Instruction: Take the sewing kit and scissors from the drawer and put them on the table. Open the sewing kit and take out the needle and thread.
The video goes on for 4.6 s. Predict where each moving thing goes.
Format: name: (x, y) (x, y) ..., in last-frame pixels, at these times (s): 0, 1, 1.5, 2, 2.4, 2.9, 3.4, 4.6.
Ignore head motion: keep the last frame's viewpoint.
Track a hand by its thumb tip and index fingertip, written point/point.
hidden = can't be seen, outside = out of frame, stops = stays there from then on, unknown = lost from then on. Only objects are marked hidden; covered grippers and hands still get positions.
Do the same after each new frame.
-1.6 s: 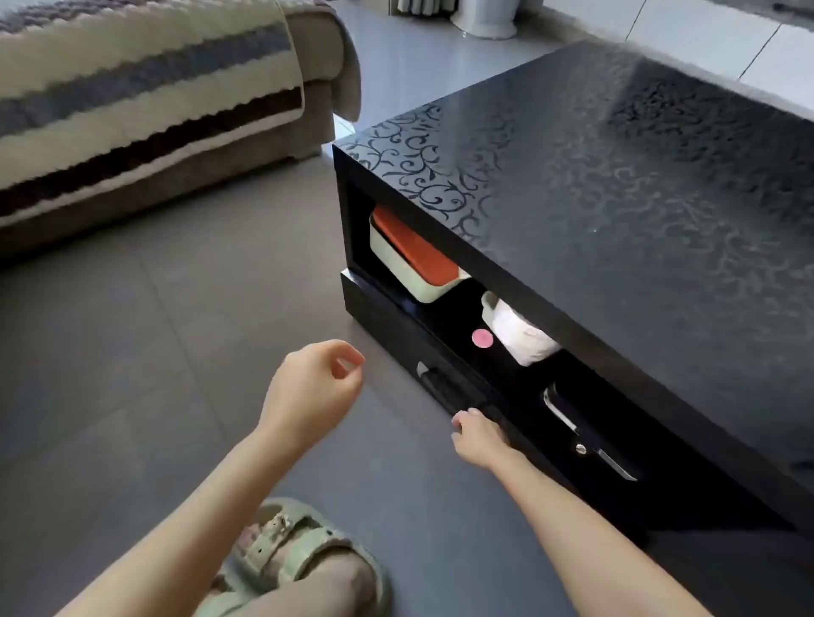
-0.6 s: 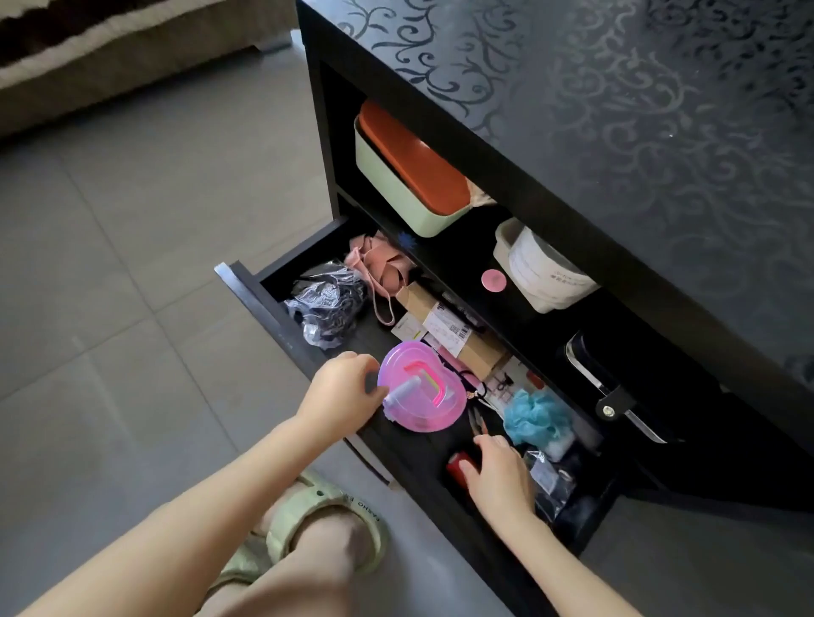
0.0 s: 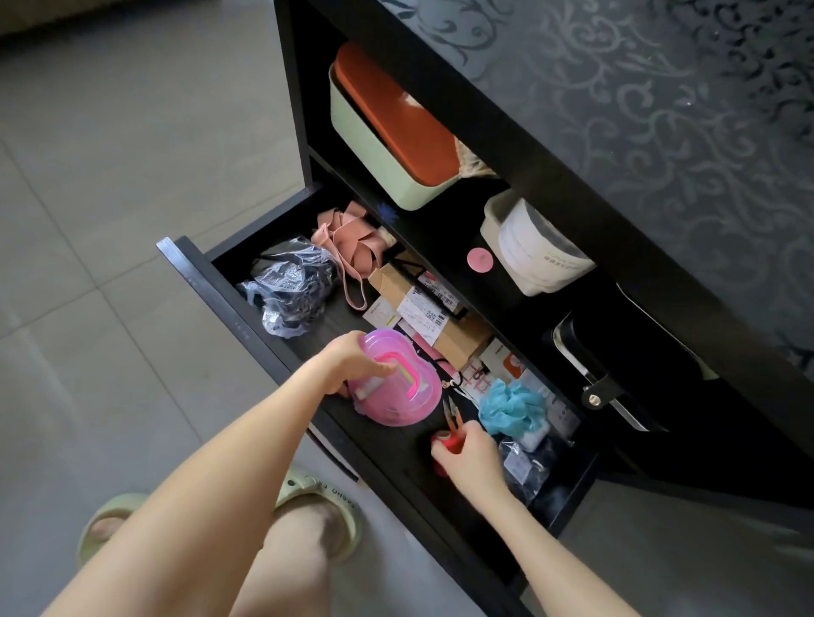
pink sewing kit box with clear lid: (396, 378) (371, 336) (354, 343) (450, 368) hidden outside outside outside
orange thread snips: (453, 417) (446, 445) (427, 438) (567, 492) outside outside outside outside
red thread spool: (446, 448) (466, 474) (511, 491) (615, 529) outside outside outside outside
left hand: (398, 367)/(364, 336) (352, 310)/(329, 307) (345, 322)/(325, 319) (406, 308)/(359, 313) outside/(779, 315) outside outside/(805, 165) outside
right hand: (431, 442)/(448, 441) (464, 432)/(467, 437) (432, 430)/(432, 416) (530, 459)/(561, 474) outside outside outside outside

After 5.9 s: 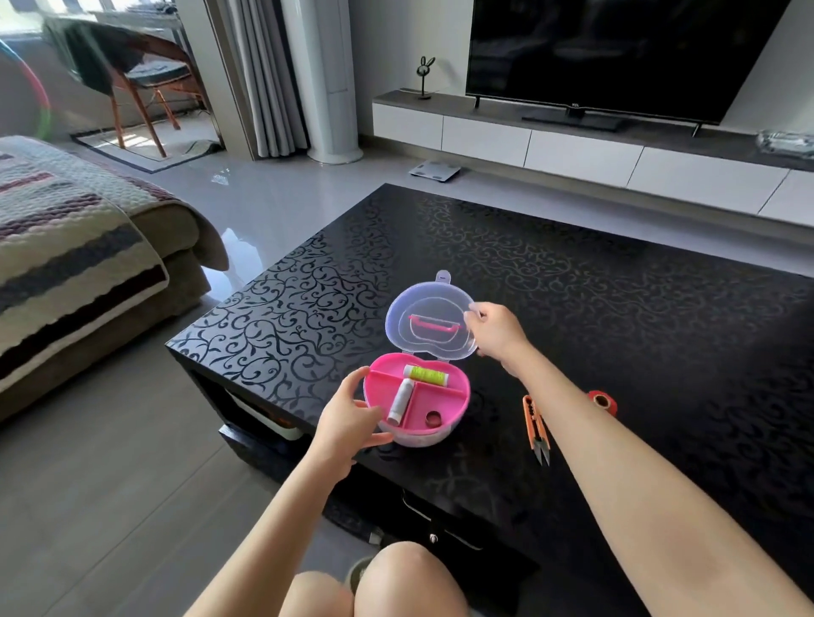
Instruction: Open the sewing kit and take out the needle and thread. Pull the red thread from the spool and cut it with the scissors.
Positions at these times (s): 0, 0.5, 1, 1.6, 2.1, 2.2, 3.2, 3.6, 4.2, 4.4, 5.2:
pink sewing kit box with clear lid: (417, 397) (419, 397) (416, 394) (416, 394) (416, 394) (416, 394) (409, 373) (393, 328) stops
red thread spool: (602, 405) (602, 405) (602, 405) (602, 405) (602, 405) (602, 405) (602, 405) (602, 405) (545, 389) (506, 420) (471, 465)
small green thread spool: (426, 375) (424, 373) (451, 338) (462, 360) (430, 377) (422, 380) hidden hidden (404, 309) stops
sewing needle: hidden hidden hidden hidden (394, 318) (398, 319) (525, 480) (497, 445) (503, 442) stops
left hand: (378, 415)/(374, 369) (380, 368)/(393, 361) (422, 382)/(428, 383) (423, 380)/(421, 380) (391, 353)/(397, 348) (394, 352)/(400, 347) (441, 399)/(445, 344) (434, 349)/(424, 300) (502, 391)/(500, 375) (487, 409)/(497, 393) (454, 480)/(465, 440)
right hand: (466, 314)/(462, 322) (429, 372)/(440, 380) (462, 342)/(463, 355) (471, 362)/(471, 371) (422, 369)/(452, 384) (417, 366)/(445, 386) (518, 450)/(520, 453) (489, 415)/(502, 429) (550, 409)/(548, 383) (496, 453)/(513, 409) (473, 491)/(480, 457)

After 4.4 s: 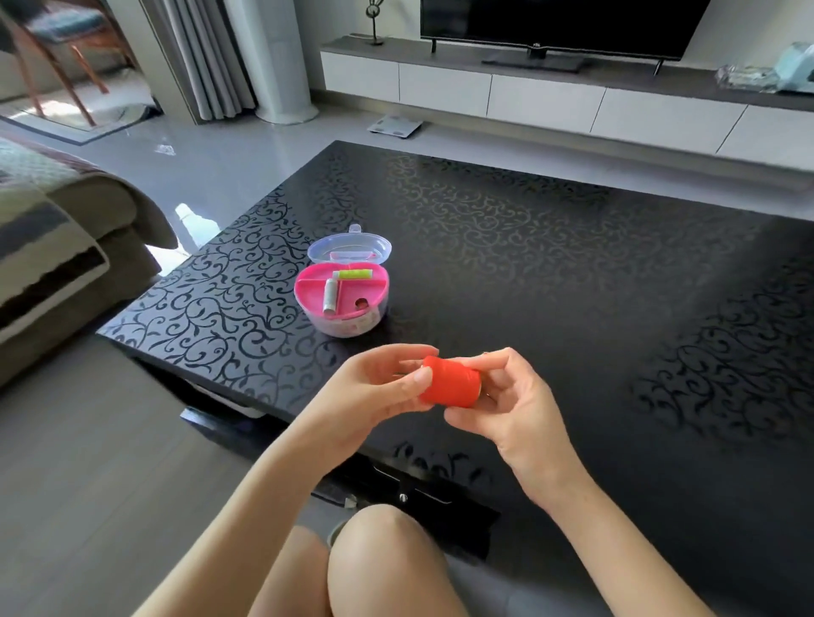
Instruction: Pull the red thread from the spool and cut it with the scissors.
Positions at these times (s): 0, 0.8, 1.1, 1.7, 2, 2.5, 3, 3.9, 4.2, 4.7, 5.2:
red thread spool: (450, 383) (406, 434) (406, 443) (411, 449) (413, 456) (414, 460) (422, 480) (401, 468) (396, 455) (382, 454) (346, 415)
left hand: (429, 374)/(443, 355) (388, 454)/(398, 411) (404, 478)/(404, 418) (395, 410)/(411, 427) (409, 463)/(417, 432) (393, 474)/(405, 428) (413, 519)/(414, 444) (400, 500)/(412, 441) (390, 478)/(408, 430) (395, 477)/(406, 424) (358, 374)/(397, 380)
right hand: (442, 418)/(458, 371) (411, 462)/(413, 428) (416, 467)/(417, 411) (418, 481)/(410, 424) (431, 475)/(431, 437) (436, 499)/(423, 437) (414, 484)/(428, 466) (447, 463)/(430, 453) (456, 408)/(440, 405) (422, 402)/(434, 429) (594, 303)/(608, 345)

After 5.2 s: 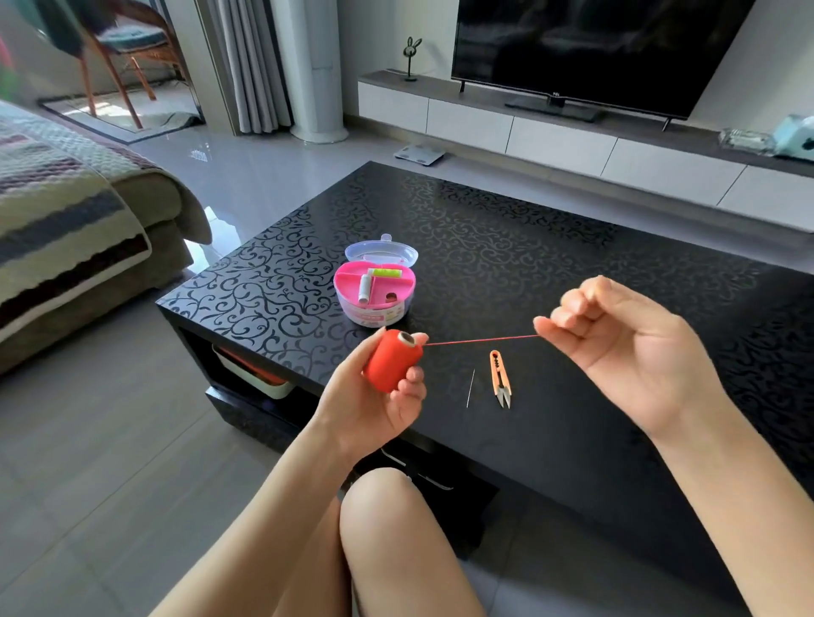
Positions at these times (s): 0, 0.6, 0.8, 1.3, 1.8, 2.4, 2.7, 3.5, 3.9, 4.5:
red thread spool: (393, 360) (413, 308) (422, 295) (425, 293) (384, 326) (439, 331) (381, 285) (407, 272) (416, 301) (354, 286)
left hand: (406, 328)/(433, 340) (441, 272)/(441, 296) (449, 272)/(453, 291) (446, 264)/(453, 288) (414, 329)/(405, 325) (480, 309)/(467, 343) (405, 254)/(417, 277) (440, 261)/(432, 259) (437, 321)/(440, 302) (369, 258)/(376, 274)
right hand: (589, 280)/(597, 304) (620, 259)/(622, 257) (627, 271)/(630, 271) (646, 273)/(646, 267) (650, 278)/(642, 276) (449, 311)/(432, 318) (516, 264)/(517, 280) (740, 177)/(754, 185) (739, 115)/(751, 129) (627, 214)/(639, 218)

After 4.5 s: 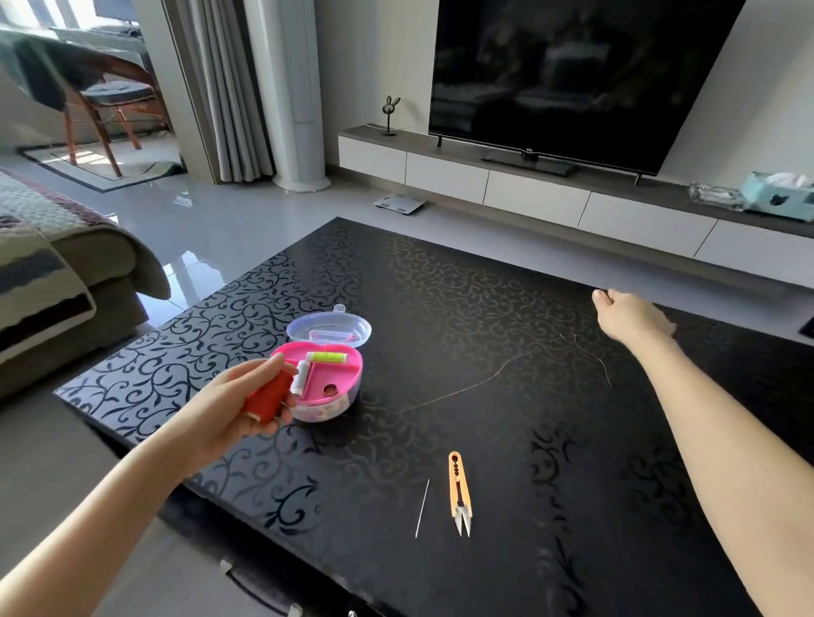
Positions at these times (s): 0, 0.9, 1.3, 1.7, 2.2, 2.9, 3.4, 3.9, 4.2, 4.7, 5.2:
orange thread snips: (459, 492) (459, 492) (459, 492) (459, 492) (459, 492) (459, 492) (459, 492) (470, 528) (473, 474) (333, 465) (380, 426)
red thread spool: (268, 394) (268, 456) (277, 464) (276, 466) (244, 445) (189, 443) (136, 441) (212, 415) (245, 428) (261, 458) (245, 506)
left hand: (285, 362)/(302, 373) (303, 420)/(293, 424) (319, 452)/(319, 441) (313, 451)/(309, 443) (274, 425)/(269, 415) unknown
right hand: (599, 290)/(613, 293) (387, 409)/(382, 433) (319, 452)/(295, 416) (367, 411)/(355, 430) (451, 355)/(439, 369) (485, 318)/(466, 324) (490, 403)/(469, 375) (524, 515)/(507, 523) (478, 482)/(492, 494) (299, 475)/(296, 460) (339, 429)/(323, 409)

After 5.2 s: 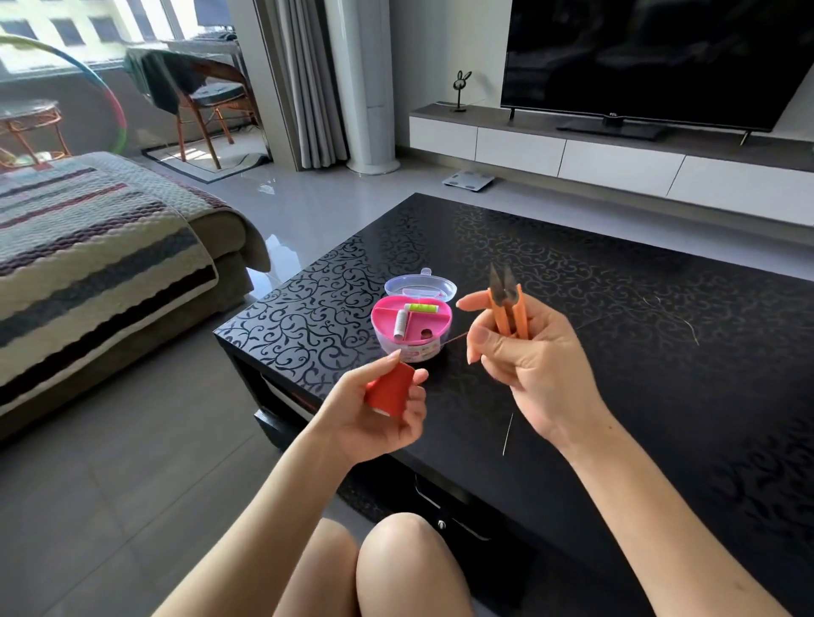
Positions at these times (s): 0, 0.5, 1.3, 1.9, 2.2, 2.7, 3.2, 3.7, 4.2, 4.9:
orange thread snips: (509, 309) (567, 313) (509, 389) (489, 406) (496, 403) (520, 373) (523, 373) (514, 370) stops
red thread spool: (389, 388) (366, 385) (397, 362) (402, 358) (411, 355) (412, 378) (435, 407) (449, 397) (452, 385) (447, 378)
left hand: (417, 365)/(434, 378) (390, 359)/(413, 378) (426, 345)/(452, 352) (429, 335)/(463, 343) (438, 334)/(467, 342) (439, 362)/(471, 356) (465, 383)/(498, 358) (477, 353)/(492, 367) (478, 350)/(479, 377) (473, 356)/(472, 379)
right hand: (463, 330)/(455, 311) (548, 335)/(540, 323) (484, 364)/(463, 403) (456, 382)/(442, 418) (461, 381)/(448, 414) (484, 350)/(472, 379) (494, 346)/(481, 379) (493, 344)/(480, 376) (502, 345)/(493, 376) (499, 351)/(491, 384)

